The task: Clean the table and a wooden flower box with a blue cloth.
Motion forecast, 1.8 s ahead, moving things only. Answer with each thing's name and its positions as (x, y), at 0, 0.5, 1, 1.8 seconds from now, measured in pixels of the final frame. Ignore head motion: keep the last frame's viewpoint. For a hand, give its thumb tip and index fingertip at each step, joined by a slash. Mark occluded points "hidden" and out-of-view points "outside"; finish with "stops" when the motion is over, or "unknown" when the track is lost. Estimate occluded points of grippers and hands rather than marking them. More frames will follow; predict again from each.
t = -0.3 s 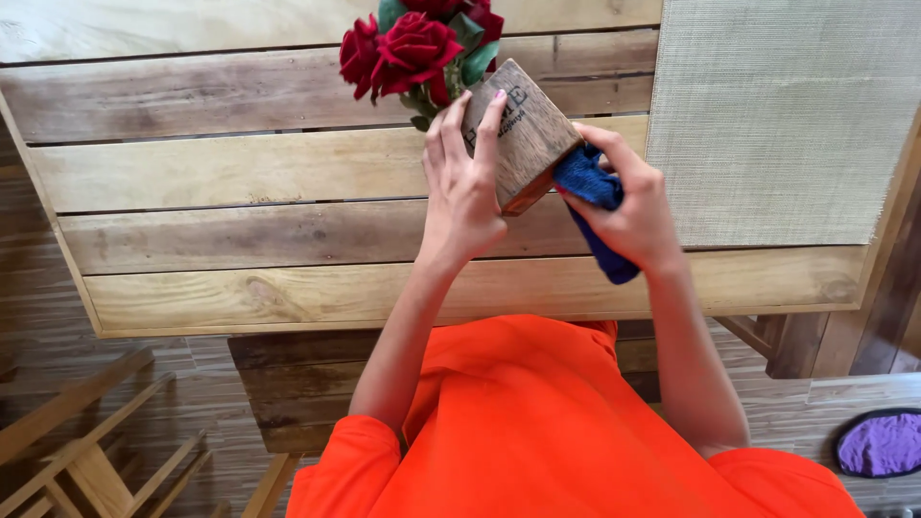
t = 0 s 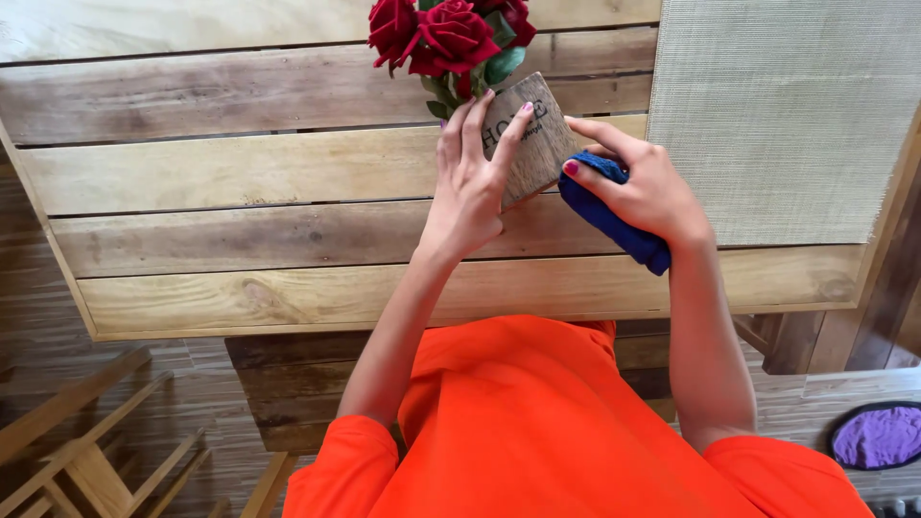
wooden flower box with red roses: (515, 140) (517, 145) (522, 142) (532, 116)
blue cloth: (607, 213) (603, 218) (575, 196) (545, 183)
left hand: (486, 194)/(528, 106) (520, 206)/(520, 98) (503, 187)/(545, 116) (513, 175)/(528, 133)
right hand: (568, 169)/(572, 123) (566, 177)/(567, 135) (549, 160)/(555, 93) (537, 142)/(549, 117)

